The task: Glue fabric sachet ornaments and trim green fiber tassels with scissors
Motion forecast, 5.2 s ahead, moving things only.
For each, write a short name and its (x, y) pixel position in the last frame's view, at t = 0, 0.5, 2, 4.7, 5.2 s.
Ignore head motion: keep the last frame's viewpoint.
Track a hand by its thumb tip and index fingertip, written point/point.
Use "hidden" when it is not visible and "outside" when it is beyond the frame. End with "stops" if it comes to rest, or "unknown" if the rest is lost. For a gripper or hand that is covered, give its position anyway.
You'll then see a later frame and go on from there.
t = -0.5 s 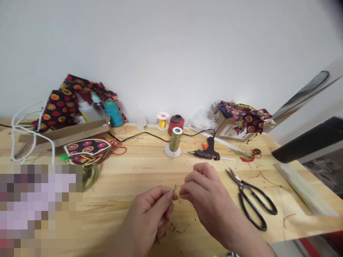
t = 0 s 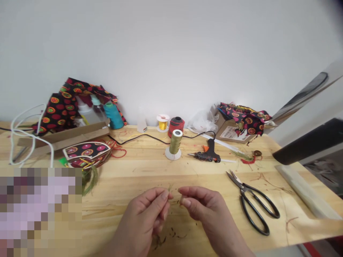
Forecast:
green fiber tassel: (169, 193) (168, 192) (177, 203) (163, 194) (167, 194)
left hand: (172, 190)/(173, 204) (173, 190)/(175, 199) (177, 199)/(175, 224) (171, 197)/(171, 204) (172, 194)/(168, 215)
right hand: (180, 199)/(177, 192) (180, 217)/(180, 232) (175, 197)/(181, 202) outside (175, 193)/(170, 195)

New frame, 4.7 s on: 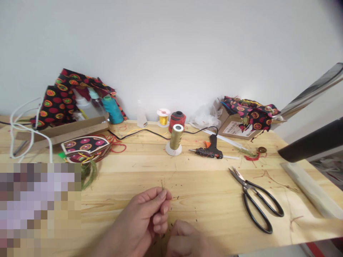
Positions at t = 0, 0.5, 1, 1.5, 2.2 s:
green fiber tassel: (162, 190) (166, 190) (168, 194) (169, 191) (170, 192)
left hand: (170, 194)/(170, 200) (171, 190)/(167, 211) (172, 192)/(168, 215) (171, 192)/(168, 208) (172, 192)/(171, 205)
right hand: outside (174, 190)/(169, 191) (164, 188)/(170, 199) (166, 187)/(172, 196) (171, 179)/(172, 187)

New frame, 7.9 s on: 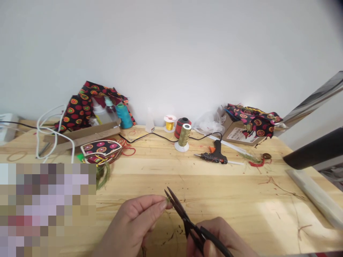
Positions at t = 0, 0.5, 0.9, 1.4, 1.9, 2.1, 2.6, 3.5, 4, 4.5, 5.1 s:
black-handled scissors: hidden (193, 230) (225, 228) (249, 226) (265, 198) stops
green fiber tassel: (168, 203) (169, 204) (162, 196) (158, 190) (163, 192) (162, 193) (164, 192) (178, 165) (180, 170) (178, 169) (182, 173)
left hand: (172, 199)/(172, 219) (172, 200)/(174, 219) (167, 194)/(167, 208) (160, 189)/(160, 200) (164, 192)/(165, 198) (164, 193)/(165, 199) (164, 192)/(167, 197) (180, 164)/(180, 180) (183, 168)/(187, 180) (180, 167)/(183, 181) (185, 170)/(189, 182)

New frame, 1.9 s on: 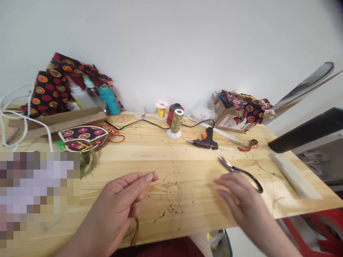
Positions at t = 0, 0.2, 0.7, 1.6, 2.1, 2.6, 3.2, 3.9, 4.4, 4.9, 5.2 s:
green fiber tassel: (153, 176) (151, 177) (153, 176) (167, 148) (169, 153) (167, 153) (172, 156) (163, 149) (164, 151) (167, 153) (173, 159)
left hand: (153, 175)/(155, 181) (153, 177)/(154, 183) (153, 175)/(156, 181) (169, 146)/(169, 163) (172, 150)/(177, 162) (170, 150)/(172, 164) (175, 153)/(179, 165) (163, 146)/(168, 156) (165, 148)/(167, 160) (169, 150)/(171, 162) (176, 157)/(178, 171)
right hand: (222, 187)/(215, 185) (189, 204)/(185, 211) (196, 190)/(194, 203) (178, 144)/(176, 154) (181, 143)/(178, 156) (182, 136)/(176, 144) (171, 153)/(166, 151) (160, 171)/(162, 176) (160, 175)/(166, 185) (171, 162)/(165, 158) (180, 157)/(176, 156)

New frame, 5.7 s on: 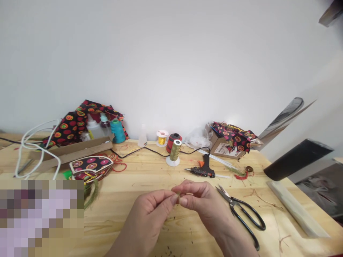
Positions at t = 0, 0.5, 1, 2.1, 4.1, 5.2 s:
green fiber tassel: (178, 198) (178, 202) (179, 199) (183, 196) (165, 193) (154, 203)
left hand: (178, 194)/(183, 209) (182, 198)/(188, 210) (177, 195)/(185, 206) (175, 204)/(176, 211) (175, 197)/(171, 210) (159, 201)/(162, 211)
right hand: (177, 202)/(173, 192) (178, 202)/(180, 197) (177, 193)/(182, 200) (190, 175)/(191, 184) (202, 221)/(196, 201) (202, 178)/(197, 173)

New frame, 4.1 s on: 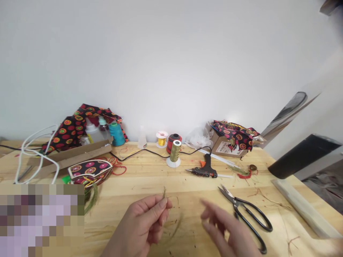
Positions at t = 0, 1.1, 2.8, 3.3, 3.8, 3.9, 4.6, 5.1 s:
black-handled scissors: (243, 211) (243, 211) hidden hidden (224, 240) (242, 214) (243, 211) (243, 211)
green fiber tassel: (164, 196) (153, 207) (165, 217) (152, 205) (147, 199) (152, 201) (166, 216) (160, 217)
left hand: (174, 200)/(170, 213) (158, 205)/(162, 214) (173, 215)/(174, 228) (160, 204)/(162, 215) (149, 199)/(153, 205) (153, 200)/(158, 207) (170, 210)/(175, 226) (161, 199)/(171, 207)
right hand: (204, 224)/(197, 203) (203, 178)/(198, 174) unknown

